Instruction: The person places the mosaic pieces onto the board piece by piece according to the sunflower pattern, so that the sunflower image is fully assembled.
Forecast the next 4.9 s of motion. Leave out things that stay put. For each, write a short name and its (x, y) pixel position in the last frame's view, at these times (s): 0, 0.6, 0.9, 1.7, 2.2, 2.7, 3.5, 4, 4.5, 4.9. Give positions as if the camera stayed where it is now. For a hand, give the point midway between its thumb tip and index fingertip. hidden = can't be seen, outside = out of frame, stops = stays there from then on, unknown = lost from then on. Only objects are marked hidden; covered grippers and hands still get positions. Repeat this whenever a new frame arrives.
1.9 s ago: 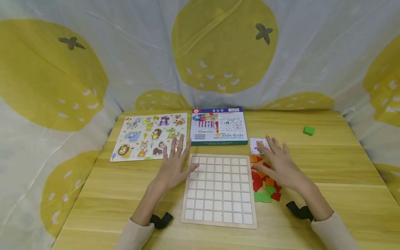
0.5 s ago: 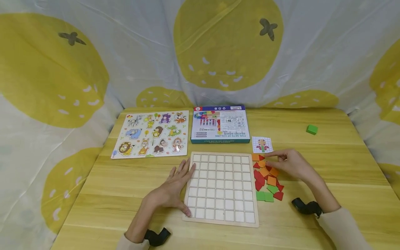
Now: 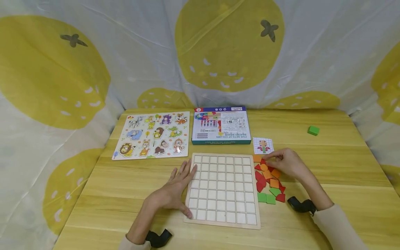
red triangle tile: (263, 161) (264, 164) (265, 164) (271, 166) (271, 164) (271, 165) (234, 165) (230, 167) stops
right hand: (262, 162) (262, 164) (262, 165) (267, 168) (268, 166) (270, 168) (232, 166) (227, 169) stops

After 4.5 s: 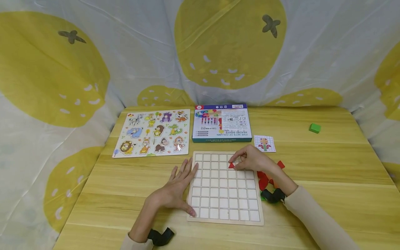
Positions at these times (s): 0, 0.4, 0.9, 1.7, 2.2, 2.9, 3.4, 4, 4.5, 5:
orange square tile: (258, 157) (258, 157) (258, 157) (258, 157) (260, 158) (246, 160) (224, 165) stops
right hand: (228, 167) (228, 168) (237, 162) (259, 159) (259, 159) (245, 162) (222, 167) (219, 167) (229, 159) (258, 164)

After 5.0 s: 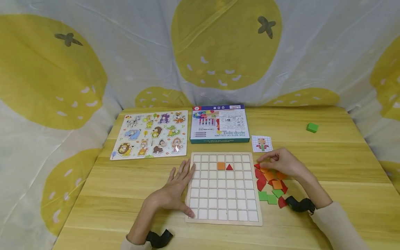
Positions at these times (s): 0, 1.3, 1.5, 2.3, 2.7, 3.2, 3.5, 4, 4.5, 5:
red triangle tile: (258, 166) (262, 162) (262, 161) (262, 162) (262, 162) (261, 161) (255, 161) (217, 165) (212, 166) (212, 167)
right hand: (256, 164) (258, 165) (258, 164) (258, 163) (259, 164) (258, 163) (250, 162) (212, 167) (208, 167) (209, 168)

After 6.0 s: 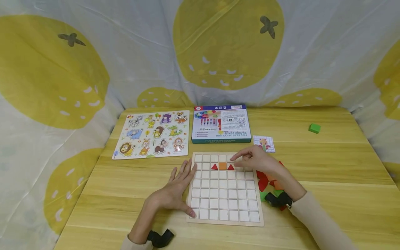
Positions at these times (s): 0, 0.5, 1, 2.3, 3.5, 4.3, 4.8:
orange square tile: (271, 176) (271, 176) (270, 176) (254, 166) (231, 175) stops
right hand: (229, 163) (259, 166) (265, 174) (251, 169) (228, 176) (245, 171) (268, 167)

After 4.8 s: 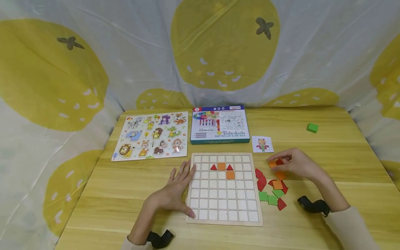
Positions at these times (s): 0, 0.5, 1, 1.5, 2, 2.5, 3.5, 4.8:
red triangle tile: (271, 183) (271, 183) (271, 183) (271, 183) (271, 183) (271, 183) (279, 174) (250, 175)
orange square tile: (281, 176) (281, 176) (281, 176) (281, 176) hidden hidden (276, 168) hidden
orange square tile: (277, 185) (277, 185) (277, 185) (277, 185) (277, 185) (279, 186) (272, 175) (272, 175)
right hand: (267, 167) (273, 165) (271, 166) (270, 171) (265, 181) (276, 186) (277, 178) (246, 180)

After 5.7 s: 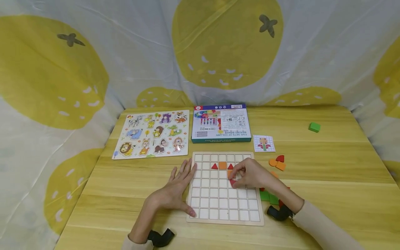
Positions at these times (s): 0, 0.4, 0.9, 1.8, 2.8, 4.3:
right hand: (228, 185) (227, 185) (226, 185) (250, 172) (276, 167) (273, 167)

